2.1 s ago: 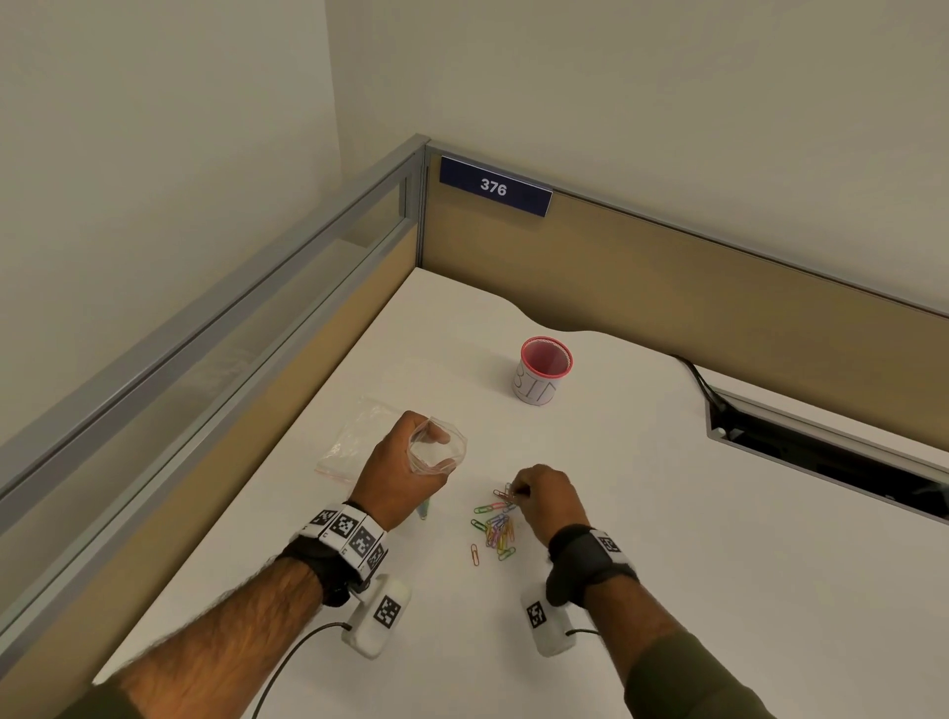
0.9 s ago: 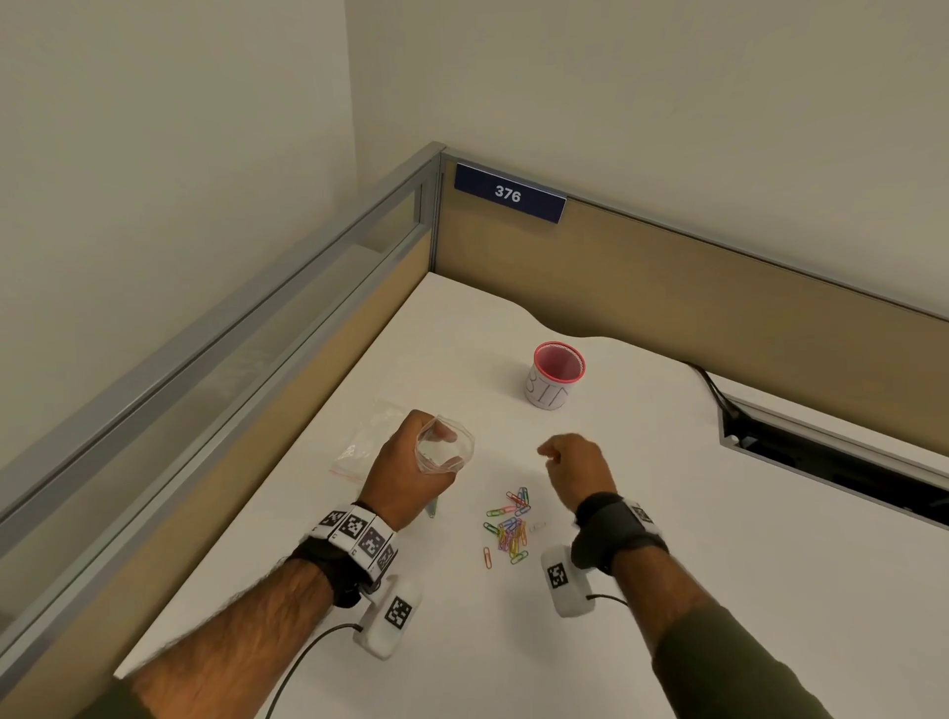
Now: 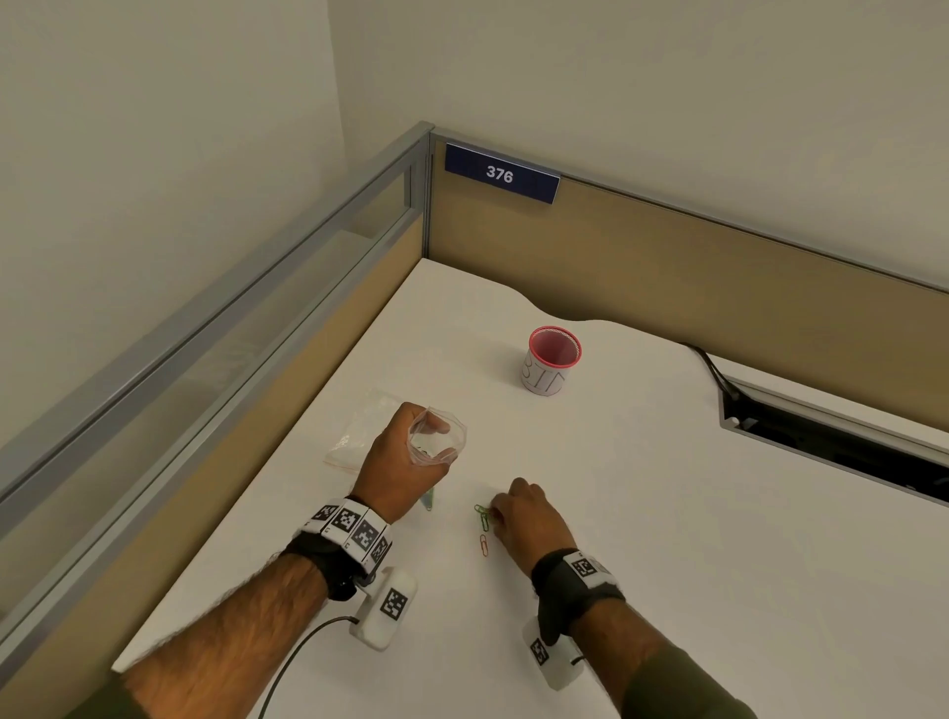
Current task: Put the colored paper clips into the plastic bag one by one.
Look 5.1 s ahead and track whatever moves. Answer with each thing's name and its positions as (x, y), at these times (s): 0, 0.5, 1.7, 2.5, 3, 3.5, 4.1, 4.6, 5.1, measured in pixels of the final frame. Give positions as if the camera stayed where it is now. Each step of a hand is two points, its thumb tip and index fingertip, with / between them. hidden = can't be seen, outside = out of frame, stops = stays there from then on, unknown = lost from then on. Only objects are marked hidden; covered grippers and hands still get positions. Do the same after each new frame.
small clear zip bag: (436, 446) (438, 445) (453, 448) (449, 452) (453, 448) (453, 450) (453, 447) (447, 446) (461, 449)
bunch of colored paper clips: (491, 522) (519, 528) (519, 528) (516, 536) (476, 519) (486, 521) (498, 525) (515, 522) (515, 522)
pinch of colored paper clips: hidden hidden hidden hidden hidden hidden hidden (532, 500) (476, 423)
left hand: (452, 457)/(438, 429) (452, 458)/(439, 429) (465, 462)/(455, 434) (461, 464)/(448, 436) (468, 461)/(454, 432) (469, 462)/(455, 434) (467, 461)/(453, 433) (460, 458)/(447, 432) (476, 461)/(464, 434)
right hand: (494, 516)/(495, 511) (521, 500)/(512, 502) (514, 430)/(505, 425) (515, 560)/(530, 537) (472, 522)/(468, 508) (484, 541)/(479, 541) (510, 528)/(501, 513) (539, 498)/(531, 496) (475, 407)/(473, 401)

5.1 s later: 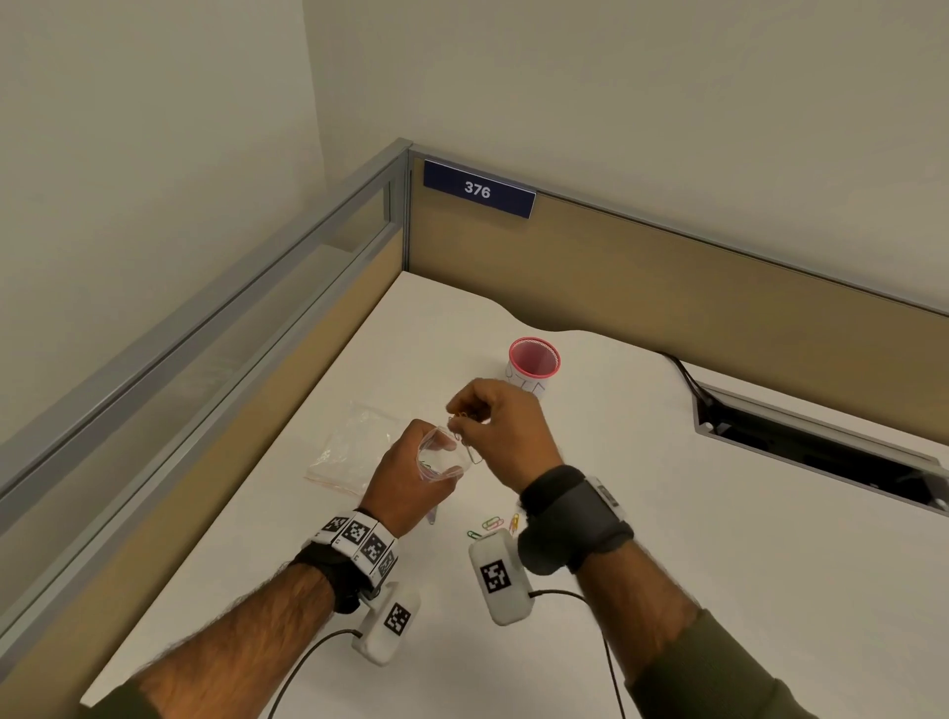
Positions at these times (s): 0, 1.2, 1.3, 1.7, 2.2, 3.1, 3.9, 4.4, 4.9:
small clear zip bag: (443, 461) (428, 458) (424, 456) (431, 464) (429, 461) (434, 460) stops
bunch of colored paper clips: (494, 528) hidden hidden (503, 543) (486, 547) hidden (505, 559) stops
left hand: (458, 472)/(446, 445) (442, 470)/(427, 444) (436, 468)/(422, 442) (442, 476)/(430, 451) (440, 474)/(428, 447) (446, 471)/(434, 444) (445, 471)/(433, 445) (463, 471)/(449, 441) (452, 476)/(441, 448)
right hand: (456, 418)/(453, 413) (468, 537)/(464, 533) (493, 535)/(487, 539) (507, 568)/(501, 528) (504, 525)/(501, 533) (475, 540)/(477, 538) (503, 507)/(502, 508) (452, 428)/(451, 423) (523, 543)/(511, 532)

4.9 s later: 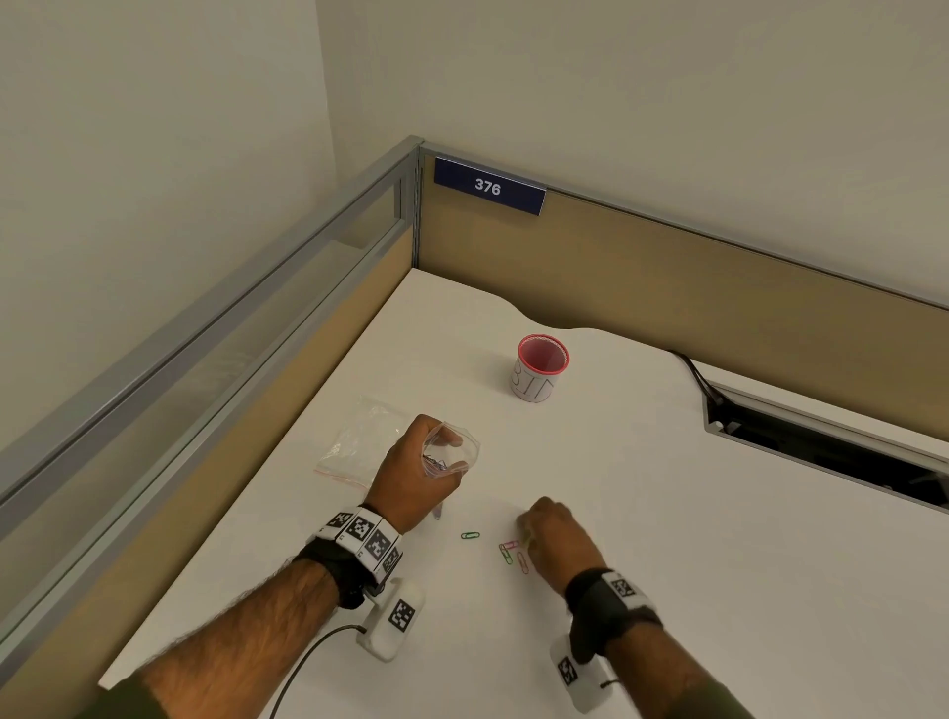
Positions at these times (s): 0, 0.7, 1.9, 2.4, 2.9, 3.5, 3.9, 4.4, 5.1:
bunch of colored paper clips: (513, 554) (482, 540) hidden (511, 552) (504, 545) (504, 545) hidden hidden hidden
right hand: (531, 538)/(519, 527) (489, 528)/(486, 521) (504, 547)/(499, 543) (515, 545)/(514, 541) (471, 431)/(476, 429) (516, 539)/(506, 520) (519, 553)/(509, 552) (524, 563)/(521, 562) (509, 451)/(516, 450)

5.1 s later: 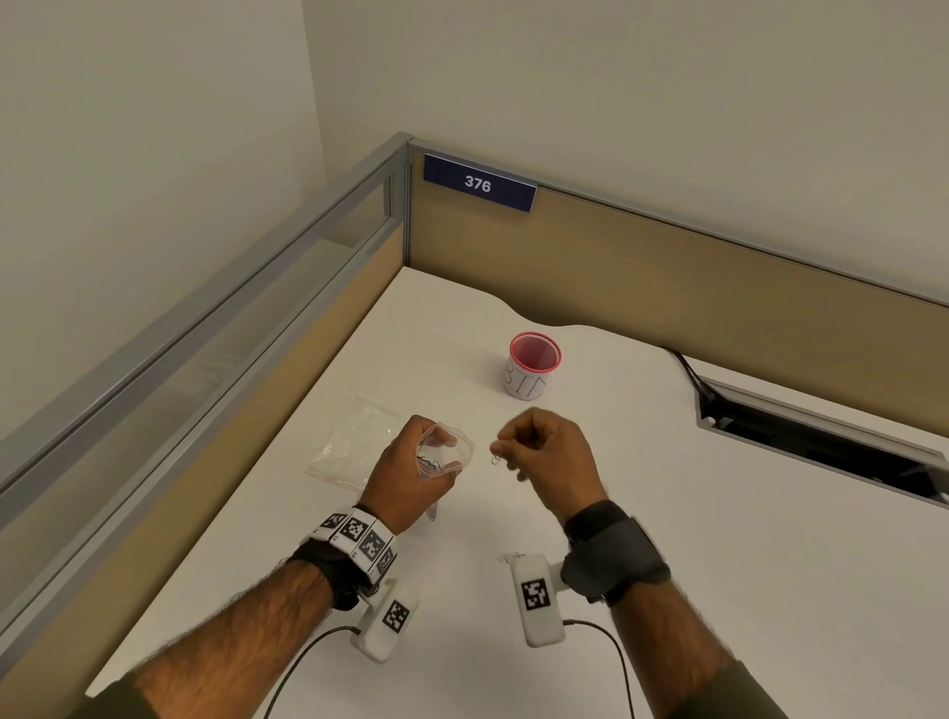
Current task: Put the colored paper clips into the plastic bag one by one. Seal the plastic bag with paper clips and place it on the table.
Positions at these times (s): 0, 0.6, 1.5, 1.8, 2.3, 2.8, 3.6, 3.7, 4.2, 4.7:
white paper clip: hidden (504, 558) (496, 480) (494, 454) hidden hidden hidden hidden hidden hidden
left hand: (454, 468)/(443, 441) (450, 467)/(439, 438) (446, 468)/(436, 442) (451, 469)/(440, 443) (451, 473)/(440, 444) (453, 474)/(442, 447) (452, 474)/(441, 445) (450, 473)/(439, 446) (462, 471)/(445, 439) (484, 483)/(470, 439)
right hand: (500, 450)/(507, 449) (520, 472)/(515, 466) (514, 532)/(514, 537) (505, 466)/(506, 468) (493, 447)/(493, 448) (523, 551)/(518, 547) (517, 549)/(515, 545) (514, 514)/(513, 508) (455, 457)/(451, 449) (482, 473)/(466, 471)

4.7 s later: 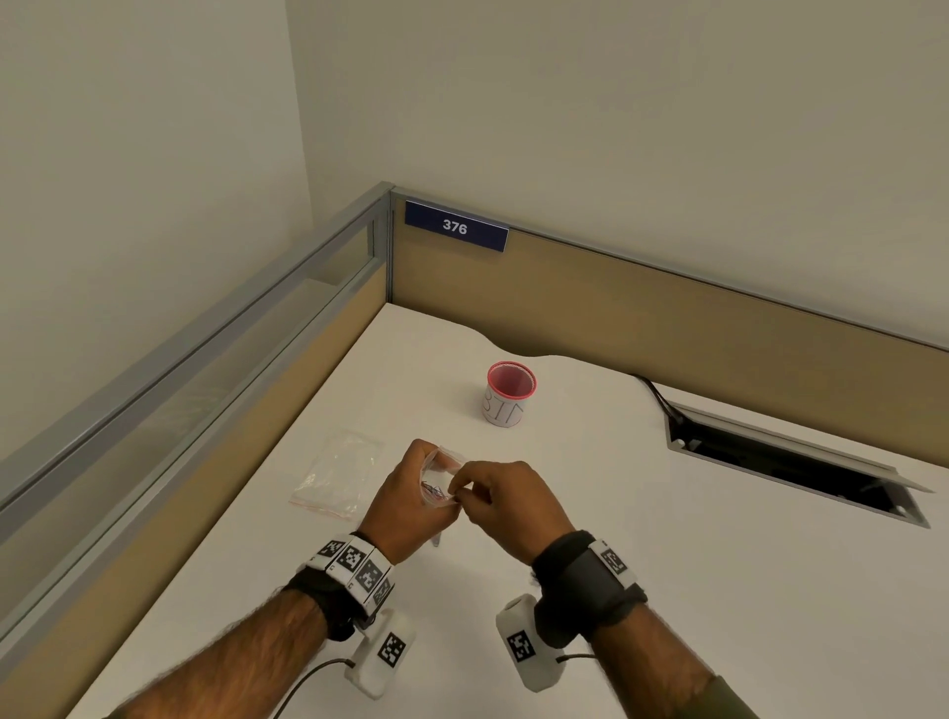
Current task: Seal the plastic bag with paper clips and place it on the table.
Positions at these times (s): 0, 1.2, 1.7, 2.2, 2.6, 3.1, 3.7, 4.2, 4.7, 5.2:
small clear zip bag: (439, 483) (450, 491) (461, 485) (458, 490) (453, 505) (455, 503) (462, 475) (467, 477) (473, 499) (478, 509)
left hand: (462, 500)/(449, 459) (435, 456)/(441, 461) (437, 457)/(442, 457) (440, 467)/(441, 464) (447, 468)/(449, 469) (446, 464)/(446, 468) (434, 440)/(439, 443) (436, 441)/(435, 440) (488, 466)/(487, 465) (460, 479)/(457, 475)
right hand: (460, 490)/(445, 488) (473, 495)/(479, 492) (500, 468)/(500, 464) (492, 473)/(490, 466) (452, 467)/(458, 467) (467, 470)/(476, 475) (513, 474)/(512, 473) (508, 461)/(517, 466) (494, 469)/(498, 475) (492, 479)/(500, 488)

